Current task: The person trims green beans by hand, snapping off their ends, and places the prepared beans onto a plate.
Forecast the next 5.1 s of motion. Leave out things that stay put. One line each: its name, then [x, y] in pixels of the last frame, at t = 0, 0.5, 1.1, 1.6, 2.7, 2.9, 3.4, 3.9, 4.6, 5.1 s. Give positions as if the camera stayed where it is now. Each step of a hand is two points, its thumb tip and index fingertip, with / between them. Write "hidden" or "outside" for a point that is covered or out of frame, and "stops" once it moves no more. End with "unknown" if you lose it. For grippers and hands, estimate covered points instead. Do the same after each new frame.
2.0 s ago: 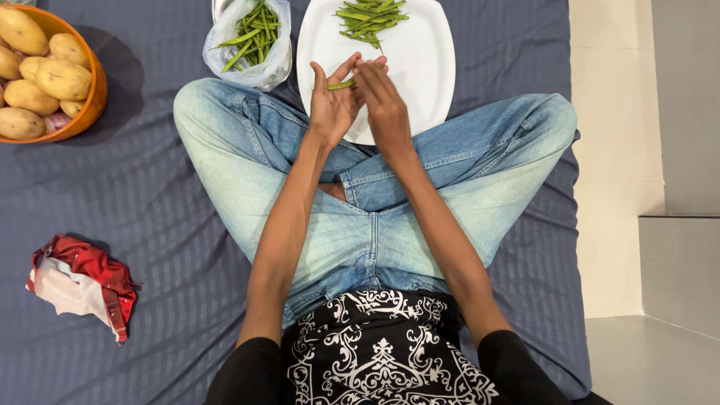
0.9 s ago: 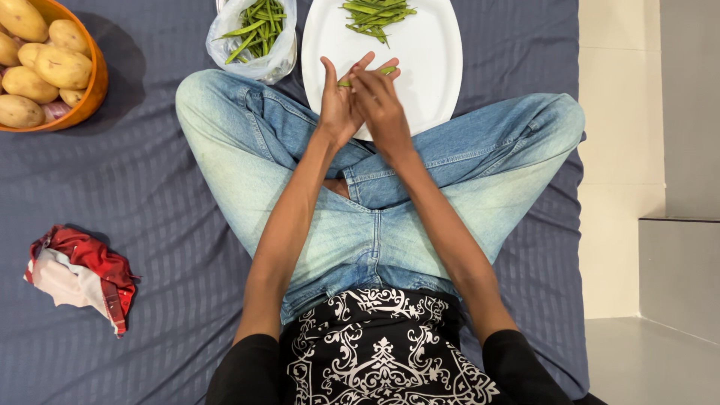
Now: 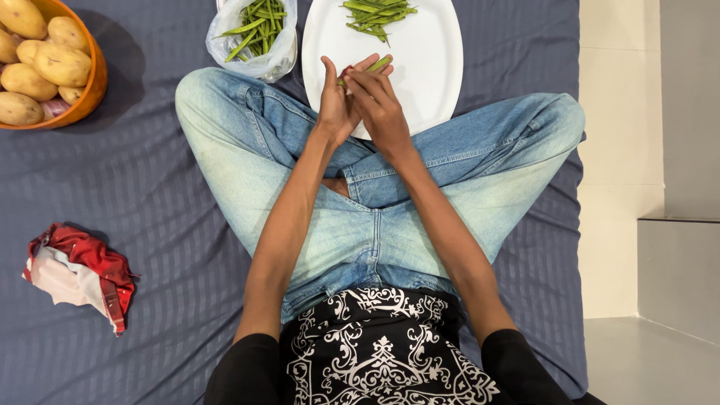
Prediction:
small red cloth scrap: [345, 74] [386, 54] [362, 66] [355, 69] [390, 49] [388, 51] [382, 53] [355, 64] [378, 54] [383, 51]
left hand: [321, 58]/[380, 54] [321, 57]/[380, 53] [322, 60]/[377, 53] [345, 59]/[382, 55] [361, 64]/[375, 55] [365, 67]/[374, 55] [342, 59]/[380, 56] [328, 54]/[372, 49] [345, 58]/[366, 51] [323, 55]/[361, 46]
right hand: [355, 101]/[348, 77] [392, 77]/[385, 55] [373, 96]/[361, 70] [365, 96]/[354, 74] [392, 72]/[387, 52] [390, 74]/[384, 52] [386, 78]/[379, 58] [367, 88]/[354, 67] [384, 78]/[376, 57] [388, 72]/[381, 52]

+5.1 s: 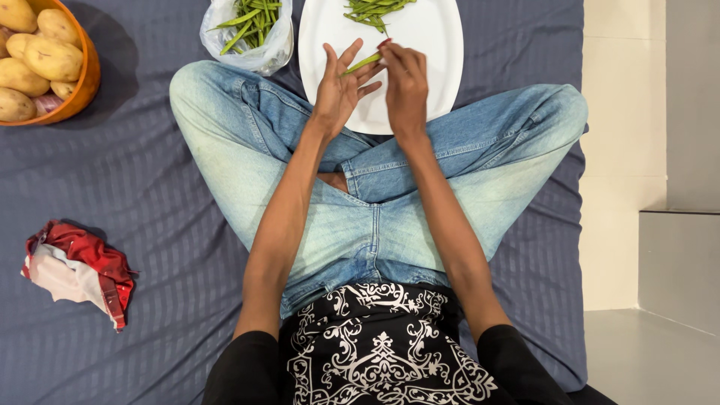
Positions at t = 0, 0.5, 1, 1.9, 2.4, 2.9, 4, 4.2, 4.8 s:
small red cloth scrap: [385, 44] [351, 66] [354, 63] [360, 58] [370, 51] [387, 42] [359, 62] [373, 54] [379, 54]
left hand: [324, 49]/[362, 39] [317, 49]/[359, 37] [356, 55]/[373, 46] [349, 51]/[370, 43] [338, 47]/[378, 48] [325, 44]/[375, 41] [342, 50]/[381, 52] [353, 53]/[382, 54] [362, 68]/[373, 49]
right hand: [390, 66]/[383, 46] [364, 91]/[352, 66] [374, 85]/[365, 64] [369, 82]/[360, 63] [377, 76]/[369, 55] [391, 62]/[385, 45] [370, 86]/[359, 66] [381, 77]/[373, 57] [384, 77]/[377, 57]

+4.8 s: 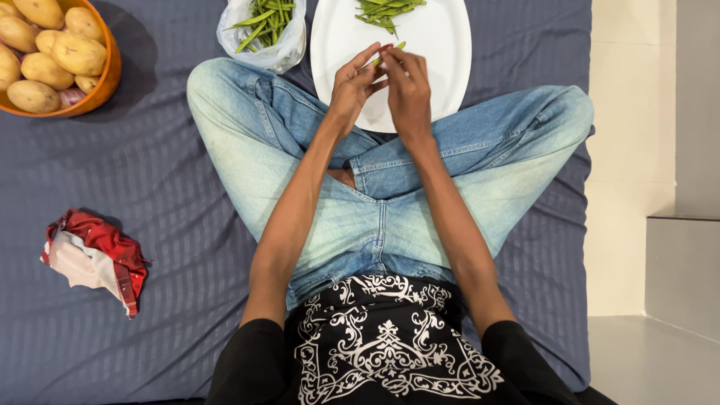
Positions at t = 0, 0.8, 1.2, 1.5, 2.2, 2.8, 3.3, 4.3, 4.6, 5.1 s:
small red cloth scrap: [386, 48] [396, 42] [360, 61] [394, 44] [391, 42] [402, 42] [379, 50] [389, 47] [376, 55] [357, 63]
left hand: [369, 63]/[380, 44] [357, 47]/[380, 45] [340, 42]/[373, 39] [377, 63]/[379, 40] [367, 61]/[383, 46] [350, 43]/[378, 42] [346, 40]/[377, 38] [379, 66]/[380, 38] [360, 49]/[378, 35] [339, 42]/[371, 31]
right hand: [391, 72]/[385, 52] [397, 62]/[394, 43] [371, 86]/[359, 64] [399, 64]/[394, 44] [397, 67]/[390, 43] [406, 60]/[402, 40] [388, 73]/[380, 50] [395, 69]/[389, 49] [384, 75]/[375, 55] [366, 86]/[357, 68]

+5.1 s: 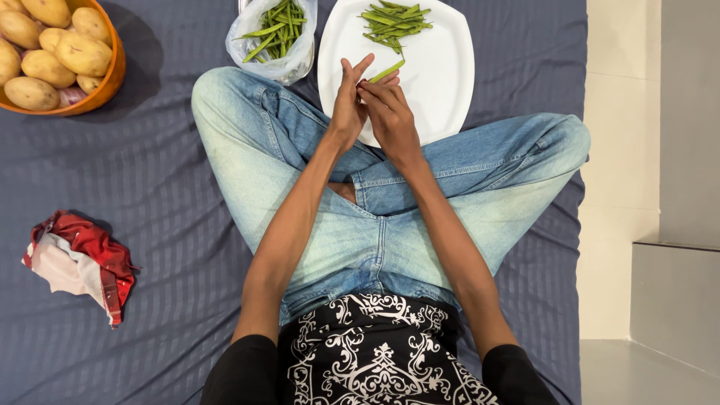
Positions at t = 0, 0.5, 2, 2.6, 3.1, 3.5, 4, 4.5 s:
small red cloth scrap: [361, 84] [395, 66] [407, 65] [405, 67] [405, 66] [406, 64] [395, 66] [384, 66]
left hand: [344, 64]/[373, 54] [372, 73]/[381, 57] [383, 84]/[379, 57] [385, 87]/[385, 64] [378, 80]/[384, 69] [376, 79]/[382, 64] [356, 66]/[388, 65] [348, 65]/[388, 65]
right hand: [369, 106]/[361, 88] [398, 88]/[393, 68] [408, 80]/[407, 63] [407, 81]/[404, 63] [405, 85]/[403, 64] [407, 83]/[406, 64] [392, 88]/[392, 67] [387, 89]/[381, 68]

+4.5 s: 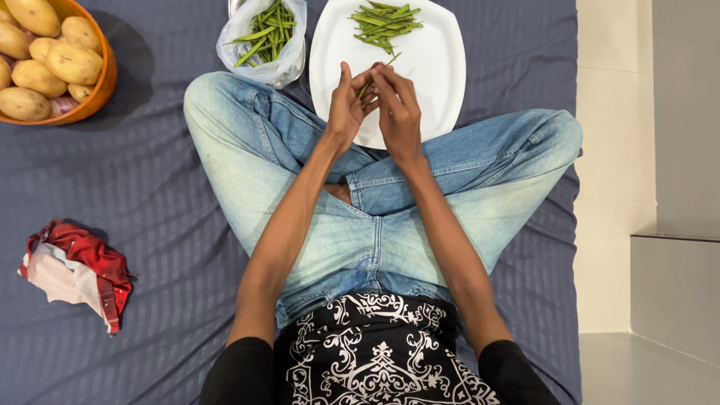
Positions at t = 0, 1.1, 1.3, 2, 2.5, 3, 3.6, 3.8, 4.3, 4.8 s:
green bean: [377, 74] [384, 77] [381, 72] [386, 84] [390, 79] [383, 9] [386, 4] stops
small red cloth scrap: [377, 66] [399, 68] [381, 76] [397, 64] [385, 73] [420, 79] [414, 81] [414, 80] [408, 76] [378, 66]
left hand: [341, 66]/[381, 65] [377, 83]/[386, 67] [375, 82]/[384, 66] [374, 94]/[385, 65] [370, 87]/[371, 64] [388, 1]/outside [262, 41]/[265, 35] [271, 16]/[271, 12] [364, 78]/[366, 57] [351, 65]/[362, 54]
right hand: [381, 90]/[374, 69] [402, 80]/[402, 63] [387, 89]/[384, 69] [398, 83]/[392, 64] [390, 88]/[385, 71] [418, 83]/[419, 70] [412, 80]/[413, 69] [412, 80]/[413, 68] [408, 78]/[409, 64] [382, 95]/[378, 66]

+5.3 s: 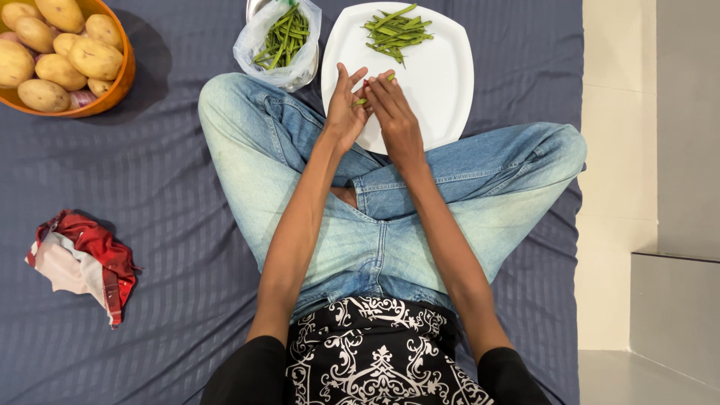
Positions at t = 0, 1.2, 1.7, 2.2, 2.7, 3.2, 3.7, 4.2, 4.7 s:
small red cloth scrap: [367, 84] hidden hidden [382, 66] hidden hidden hidden hidden hidden
left hand: [336, 66]/[366, 68] [309, 58]/[353, 59] [314, 60]/[359, 62] [320, 59]/[366, 58] [328, 59]/[375, 65] [333, 62]/[380, 65] [327, 59]/[383, 66] [333, 62]/[380, 64] [327, 68]/[376, 66]
right hand: [379, 108]/[369, 86] [366, 120]/[347, 90] [379, 113]/[357, 83] [396, 100]/[383, 67] [360, 121]/[346, 98] [359, 121]/[346, 97] [389, 101]/[375, 72] [392, 102]/[379, 67] [368, 118]/[347, 94]

